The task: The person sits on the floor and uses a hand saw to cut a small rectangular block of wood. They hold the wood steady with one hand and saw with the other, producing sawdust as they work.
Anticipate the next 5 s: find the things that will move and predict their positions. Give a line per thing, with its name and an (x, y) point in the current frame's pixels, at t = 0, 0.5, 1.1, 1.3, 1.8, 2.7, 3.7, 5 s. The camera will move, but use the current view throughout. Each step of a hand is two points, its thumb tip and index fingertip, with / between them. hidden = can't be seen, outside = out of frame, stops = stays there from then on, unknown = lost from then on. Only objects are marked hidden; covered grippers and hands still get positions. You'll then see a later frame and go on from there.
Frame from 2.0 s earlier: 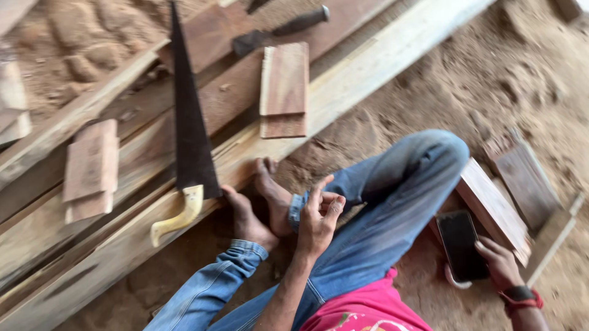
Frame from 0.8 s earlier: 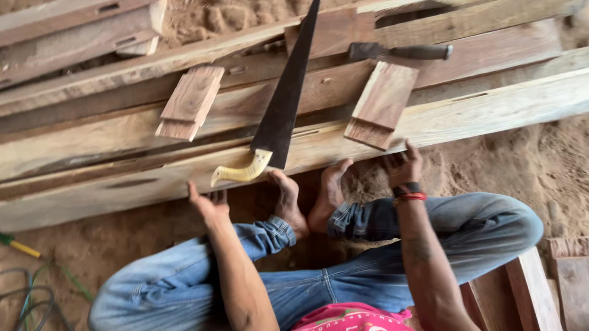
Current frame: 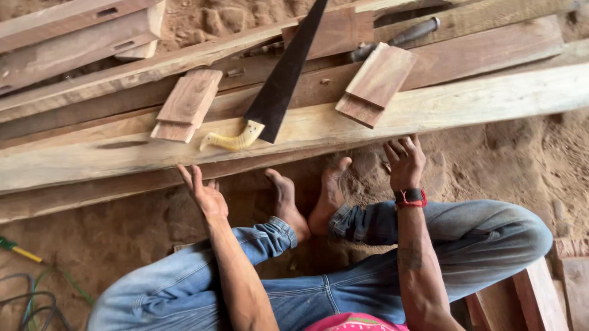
hand saw with yellow handle: (274, 90) (274, 90) (284, 102) (279, 107) (295, 77) (295, 77) (295, 77) (268, 95)
small reddish wood block with pale edge: (375, 85) (375, 85) (381, 85) (385, 78) (385, 78) (385, 78) (385, 78) (400, 59)
long pale wooden plank: (313, 126) (317, 137) (316, 137) (316, 137) (323, 113) (332, 117) (335, 111) (324, 116)
left hand: (193, 159)/(173, 158) (227, 171)/(186, 167) (249, 156)/(239, 126) (255, 160)/(235, 137) (188, 135)/(161, 161) (205, 141)/(177, 173) (209, 142)/(201, 164) (274, 131)/(253, 118)
right hand: (409, 135)/(412, 119) (401, 147)/(421, 135) (365, 134)/(363, 105) (384, 132)/(410, 106) (464, 101)/(488, 108) (459, 99)/(461, 109) (465, 86)/(499, 99) (473, 49)/(476, 31)

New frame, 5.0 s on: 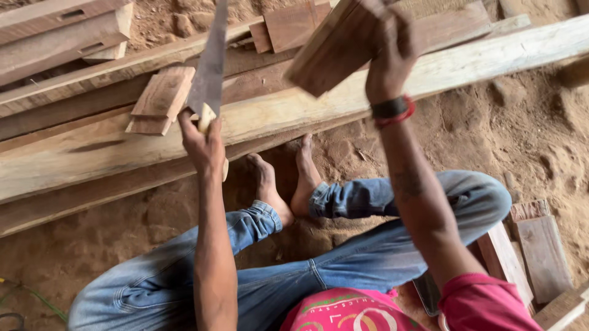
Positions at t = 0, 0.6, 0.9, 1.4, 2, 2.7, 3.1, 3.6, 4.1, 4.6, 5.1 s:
hand saw with yellow handle: (209, 78) (198, 95) (241, 109) (247, 117) (282, 140) (242, 134) (257, 126) (224, 124) (236, 129) (259, 133) (260, 122)
small reddish wood block with pale edge: (336, 46) (292, 121) (299, 126) (289, 133) (290, 137) (280, 138) (290, 140) (289, 144) (280, 142) stops
left hand: (218, 113)/(195, 100) (211, 155)/(195, 138) (246, 180)/(229, 157) (252, 182)/(239, 163) (292, 217)/(273, 189) (265, 215)/(237, 194) (270, 204)/(251, 183) (249, 213)/(223, 195) (258, 213)/(233, 191) (272, 207)/(253, 189) (272, 201)/(250, 182)
right hand: (386, 23)/(387, 8) (308, 94)/(309, 84) (328, 95)/(320, 90) (313, 102)/(309, 97) (316, 118)/(314, 122) (305, 118)/(304, 124) (311, 115)/(311, 121) (313, 131)/(312, 132) (302, 127)/(295, 126) (301, 125)/(291, 129) (305, 122)/(302, 134)

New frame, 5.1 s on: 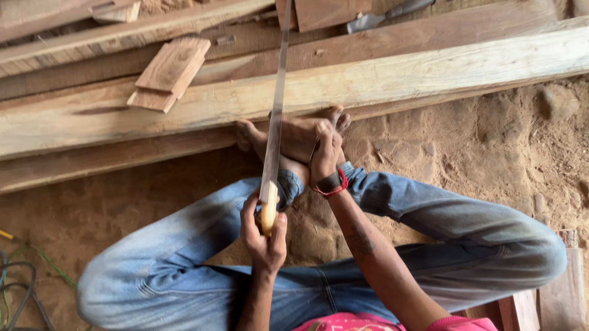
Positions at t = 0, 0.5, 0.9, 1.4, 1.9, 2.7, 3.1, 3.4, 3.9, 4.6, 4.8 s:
hand saw with yellow handle: (275, 129) (257, 124) (262, 128) (300, 131) (301, 130) (304, 123) (302, 125) (301, 117) (293, 146) (298, 120) (297, 114)
small reddish wood block with pale edge: (296, 137) (297, 133) (296, 129) (288, 124) (287, 127) (288, 122) (284, 118) (281, 118) (284, 120) (279, 120) (278, 118)
left hand: (279, 213)/(258, 191) (271, 212)/(246, 183) (280, 208)/(260, 177) (304, 205)/(286, 174) (303, 195)/(288, 171) (308, 184)/(293, 158) (308, 185)/(291, 160) (306, 175)/(288, 153) (295, 220)/(283, 205) (300, 180)/(285, 159) (303, 178)/(291, 158)
right hand: (323, 124)/(319, 136) (329, 115)/(318, 122) (324, 113)/(318, 115) (325, 115)/(332, 121) (326, 124)/(322, 110) (321, 111)/(321, 118) (321, 109)/(322, 114) (321, 108)/(323, 118) stops

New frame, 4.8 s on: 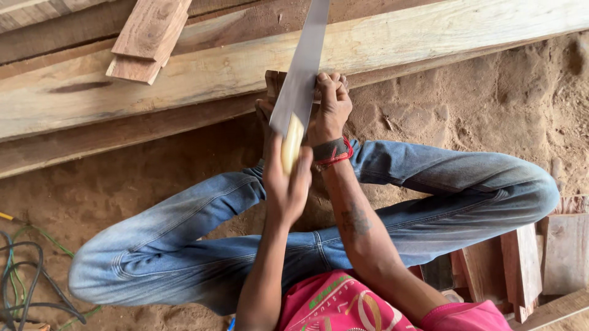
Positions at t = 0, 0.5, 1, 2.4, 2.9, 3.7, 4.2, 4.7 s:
hand saw with yellow handle: (299, 83) (302, 95) (290, 176) (279, 185) (295, 147) (286, 172) (281, 178) (296, 142)
small reddish wood block with pale edge: (277, 86) (284, 88) (293, 98) (289, 91) stops
left hand: (308, 155)/(294, 133) (310, 163)/(294, 140) (290, 273)/(274, 248) (278, 290)/(260, 274) (292, 248)/(279, 221) (284, 276)/(266, 256) (277, 278)/(261, 259) (300, 207)/(291, 180)
right hand: (324, 77)/(327, 89) (326, 72)/(329, 91) (344, 82)/(324, 81) (355, 70)/(334, 81) (356, 74)/(336, 80) (351, 76)/(335, 83) (358, 74)/(336, 83) (358, 76)/(335, 82)

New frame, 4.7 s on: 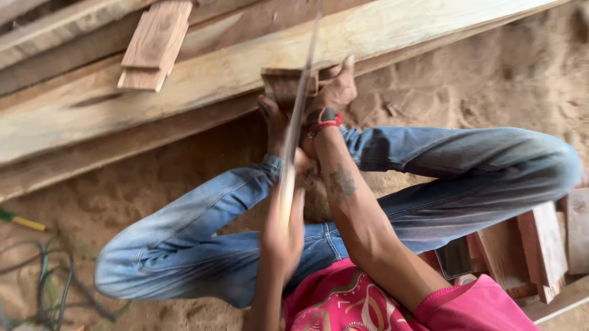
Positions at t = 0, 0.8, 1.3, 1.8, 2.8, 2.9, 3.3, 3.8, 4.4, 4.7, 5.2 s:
hand saw with yellow handle: (294, 129) (290, 173) (283, 114) (270, 119) (312, 109) (313, 102) (316, 58) (324, 58) (323, 65) (327, 44) (325, 67)
small reddish wood block with pale edge: (288, 85) (289, 87) (294, 90) (292, 94) (294, 89) (293, 88) (290, 90) (296, 83) (304, 94) (309, 91) (306, 96)
left hand: (303, 191)/(293, 167) (289, 275)/(270, 257) (296, 207)/(278, 185) (284, 216)/(265, 187) (325, 194)/(305, 167) (327, 183)/(305, 159) (334, 111)/(318, 79) (334, 112)/(318, 89) (337, 128)/(316, 105) (340, 124)/(320, 96) (338, 129)/(321, 102)
right hand: (355, 64)/(333, 72) (353, 60)/(350, 51) (341, 61)/(328, 66) (336, 65)/(324, 72) (343, 44)/(344, 61) (343, 41)/(344, 60) (354, 47)/(336, 71) (357, 43)/(341, 65) (351, 56)/(333, 73) (353, 53)/(338, 67) (361, 53)/(343, 67)

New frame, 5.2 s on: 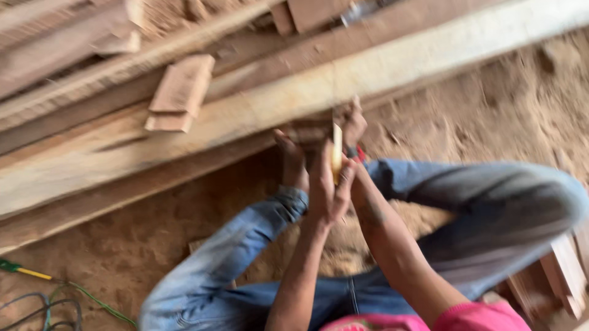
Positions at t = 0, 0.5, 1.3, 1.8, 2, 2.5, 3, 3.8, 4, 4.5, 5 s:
hand saw with yellow handle: (335, 106) (330, 193) (327, 205) (328, 219) (337, 148) (327, 116) (337, 188) (328, 172) (326, 208) (322, 158) (351, 133)
small reddish wood block with pale edge: (311, 133) (310, 121) (305, 121) (306, 124) (304, 124) (295, 134) (309, 117) (305, 121) (308, 124) (300, 144) (319, 126)
left hand: (351, 158)/(332, 136) (322, 144)/(293, 128) (342, 162)/(300, 123) (349, 316)/(322, 299) (352, 203)/(335, 184) (334, 167)/(319, 152) (337, 154)/(309, 132) (339, 163)/(313, 135) (325, 168)/(303, 142) (340, 226)/(320, 210) (355, 194)/(342, 176)
right hand: (359, 94)/(343, 106) (367, 80)/(353, 97) (357, 85)/(343, 98) (363, 87)/(357, 85) (360, 80)/(344, 96) (355, 89)/(344, 99) (357, 69)/(349, 84) (364, 80)/(345, 97) (361, 81)/(348, 88) (348, 107)/(347, 104) (368, 88)/(357, 94)

